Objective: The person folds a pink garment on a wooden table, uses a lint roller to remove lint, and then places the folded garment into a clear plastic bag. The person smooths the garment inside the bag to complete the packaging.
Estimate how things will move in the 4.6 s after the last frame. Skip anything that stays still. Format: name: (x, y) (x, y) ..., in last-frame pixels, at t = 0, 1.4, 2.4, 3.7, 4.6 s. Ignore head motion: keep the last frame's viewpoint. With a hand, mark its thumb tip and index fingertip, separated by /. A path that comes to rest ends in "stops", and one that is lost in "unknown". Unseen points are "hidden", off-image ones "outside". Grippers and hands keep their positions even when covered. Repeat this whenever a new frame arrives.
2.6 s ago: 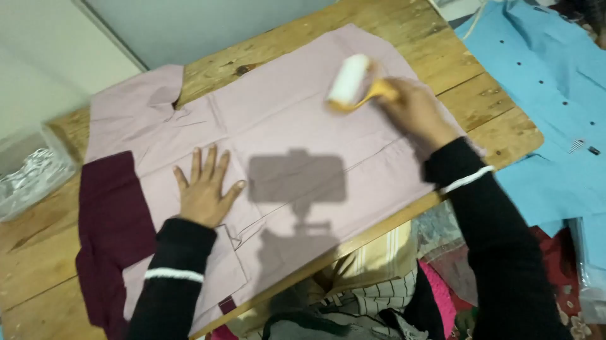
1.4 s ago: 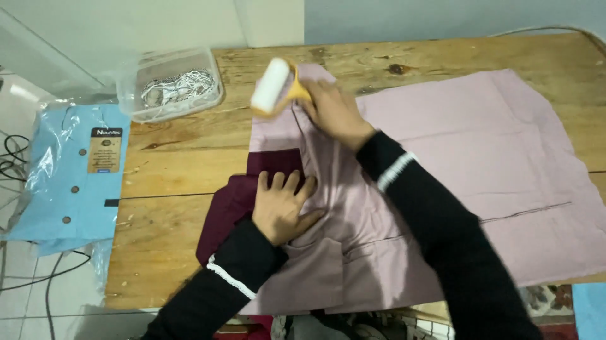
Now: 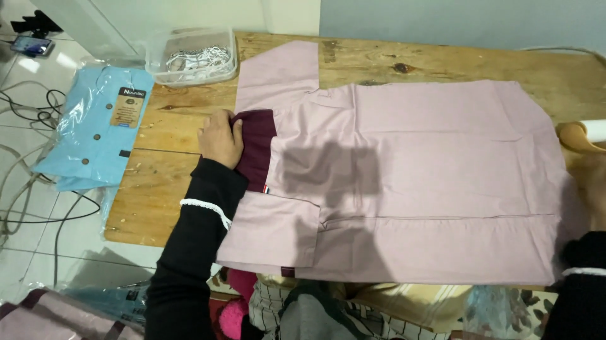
pink shirt with maroon yoke: (393, 179) (387, 162) (389, 170) stops
lint roller with yellow handle: (587, 142) outside stops
left hand: (239, 122)/(232, 120) (260, 106)/(245, 71) (278, 156)/(264, 125) (290, 202)/(287, 159) (265, 229)/(244, 188)
right hand: (572, 143)/(571, 152) (493, 111)/(517, 85) (502, 209)/(510, 182) (501, 223)/(517, 190) (534, 234)/(558, 208)

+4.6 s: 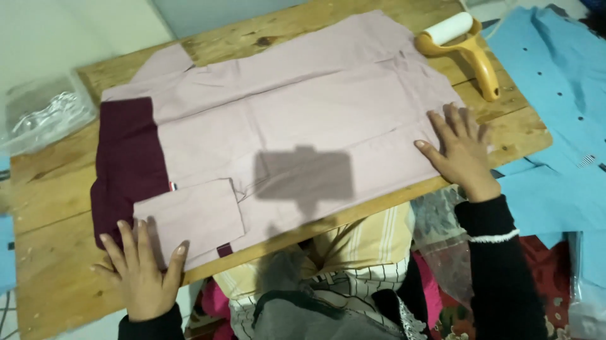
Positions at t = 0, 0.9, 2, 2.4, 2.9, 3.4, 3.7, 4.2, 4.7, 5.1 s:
pink shirt with maroon yoke: (284, 142) (284, 142) (278, 137) (292, 161) (294, 162) (296, 163) (295, 163) (296, 163) (294, 166) (291, 169)
left hand: (182, 252)/(141, 223) (187, 184)/(171, 155) (93, 99)/(88, 96) (120, 183)/(117, 181) (115, 197)/(112, 194) (126, 200)/(121, 201) (128, 201)/(122, 201) (125, 200)/(120, 200) (118, 198)/(115, 198) (119, 198)/(114, 200)
right hand: (417, 143)/(428, 112) (386, 144)/(389, 113) (387, 24)/(380, 13) (415, 91)/(411, 84) (425, 108)/(426, 100) (420, 115)/(417, 107) (420, 114)/(417, 107) (420, 115)/(417, 107) (421, 114)/(418, 106) (424, 110)/(421, 104)

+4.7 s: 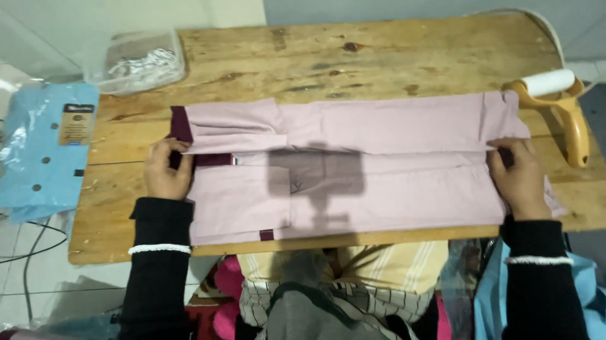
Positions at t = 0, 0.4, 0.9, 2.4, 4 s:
left hand: (186, 152)/(185, 152) (188, 152)/(184, 153) (215, 131)/(194, 132) (176, 98)/(177, 99) (233, 128)/(232, 121)
right hand: (494, 153)/(493, 144) (500, 149)/(499, 142) (501, 147)/(499, 138) (475, 93)/(476, 93) (461, 123)/(466, 102)

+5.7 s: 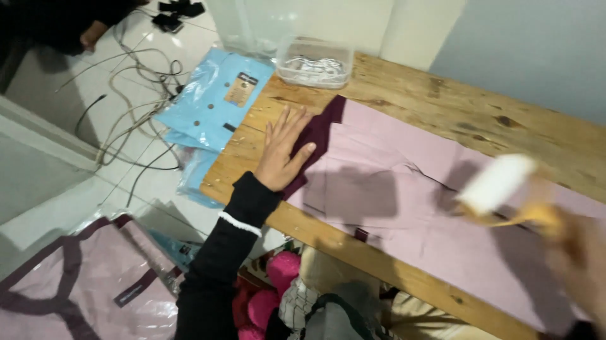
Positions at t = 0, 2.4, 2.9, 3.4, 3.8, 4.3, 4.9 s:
pink shirt with maroon yoke: (440, 203) (440, 203) (440, 203) (440, 203) (440, 203) (440, 203) (469, 214)
lint roller with yellow handle: (511, 200) (437, 208) (526, 225) outside outside outside outside
left hand: (314, 145)/(312, 115) (373, 184)/(382, 147) (367, 197)/(377, 150) (384, 178)/(393, 144) (384, 179)/(392, 136) (378, 185)/(387, 139) (345, 154)/(353, 138)
right hand: (523, 241)/(523, 207) (449, 202)/(452, 179) unknown

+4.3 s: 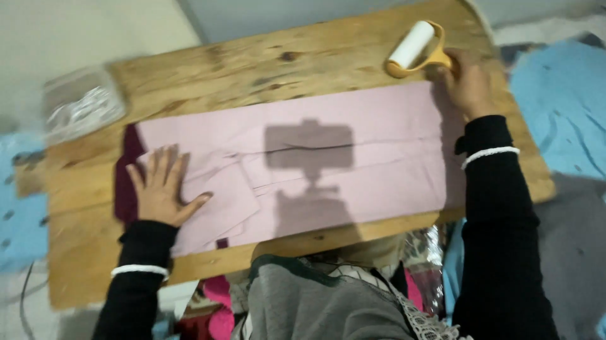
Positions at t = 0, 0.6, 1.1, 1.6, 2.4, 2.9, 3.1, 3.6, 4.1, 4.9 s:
pink shirt with maroon yoke: (294, 168) (310, 158) (305, 162) (299, 162) (281, 169) (281, 169) (283, 169) (283, 173) (266, 170) (266, 165)
left hand: (208, 199)/(185, 155) (156, 195)/(153, 174) (114, 168)/(144, 149) (161, 195)/(152, 180) (196, 207)/(180, 162) (266, 231)/(264, 187) (324, 219)/(327, 170) (400, 160)/(402, 130) (389, 115)/(377, 101) (410, 126)/(413, 97)
right hand: (443, 68)/(448, 51) (249, 211)/(232, 202) (210, 120)/(221, 119) (209, 155)/(200, 125) (418, 163)/(430, 138) (435, 166)/(453, 141) (446, 144)/(473, 122) (445, 141)/(454, 120) (393, 164)/(393, 132) (390, 187)/(393, 159)

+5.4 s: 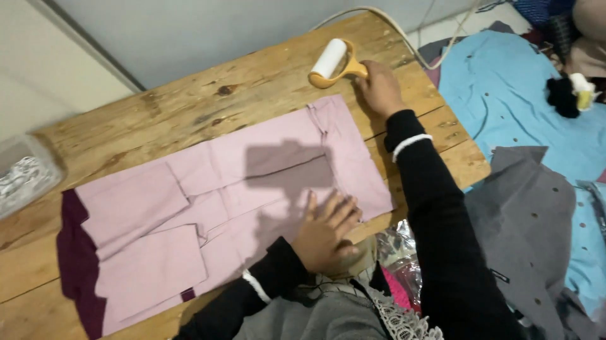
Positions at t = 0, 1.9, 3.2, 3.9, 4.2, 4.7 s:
pink shirt with maroon yoke: (227, 208) (211, 228) (162, 251) (165, 238) (182, 208) (199, 176)
lint roller with yellow handle: (339, 65) (401, 112) stops
left hand: (366, 248)/(361, 207) (358, 248)/(359, 237) outside (76, 278)/(23, 279) (100, 249)/(56, 240) (127, 232)/(98, 224)
right hand: (360, 79)/(364, 63) (360, 264)/(354, 232) (160, 172)/(164, 161) (118, 201)/(103, 178) (200, 235)/(180, 208) (226, 272)/(205, 242)

